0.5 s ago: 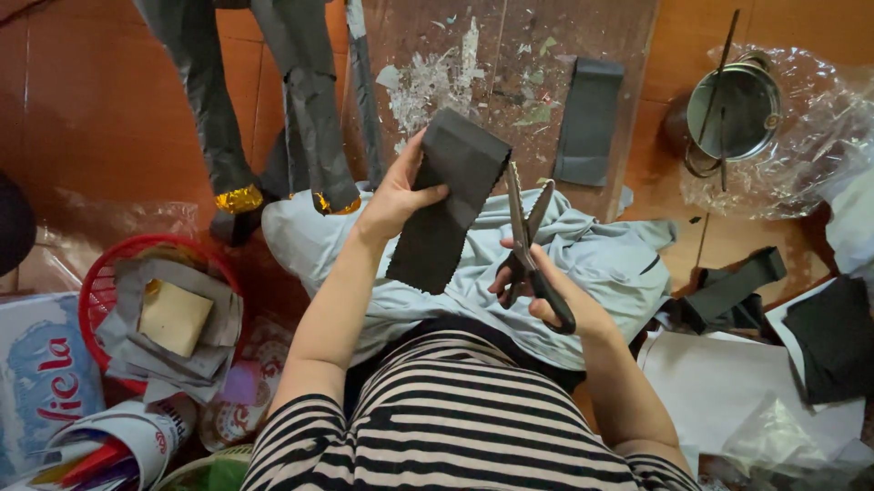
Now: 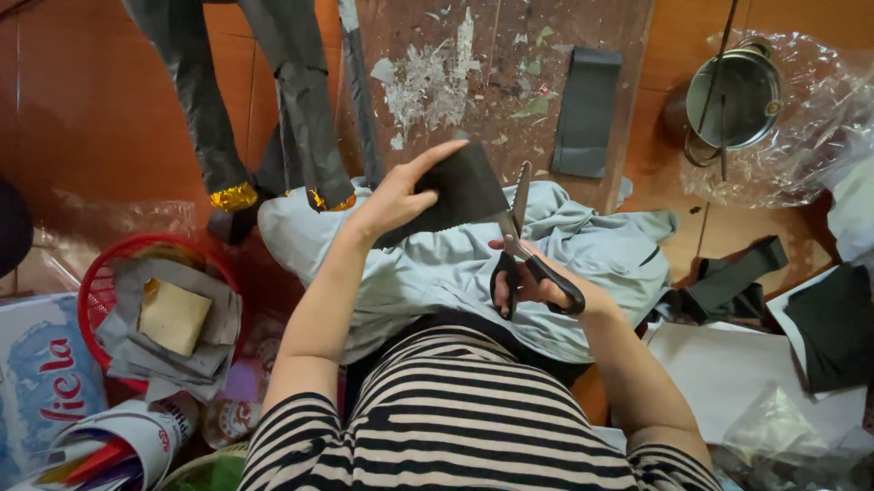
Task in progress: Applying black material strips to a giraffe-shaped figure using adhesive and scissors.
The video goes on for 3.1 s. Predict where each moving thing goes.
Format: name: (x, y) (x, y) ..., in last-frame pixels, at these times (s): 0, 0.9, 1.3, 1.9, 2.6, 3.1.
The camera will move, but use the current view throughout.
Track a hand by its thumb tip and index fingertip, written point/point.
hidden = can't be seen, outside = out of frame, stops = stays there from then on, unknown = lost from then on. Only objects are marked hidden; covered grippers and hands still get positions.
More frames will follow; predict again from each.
black material strip: (448, 195) (455, 214) (443, 198) (443, 188) (496, 193) (489, 178)
black-handled scissors: (519, 254) (510, 243) (516, 208) (640, 188) stops
left hand: (427, 199)/(461, 140) (433, 209)/(471, 171) (424, 197)/(454, 153) (439, 174)/(440, 135) (471, 171)/(457, 138) (482, 174)/(465, 123)
right hand: (552, 286)/(492, 242) (541, 275)/(483, 239) (517, 235)/(507, 217) (576, 156)/(583, 148) (523, 151)/(529, 141) (515, 168)/(514, 147)

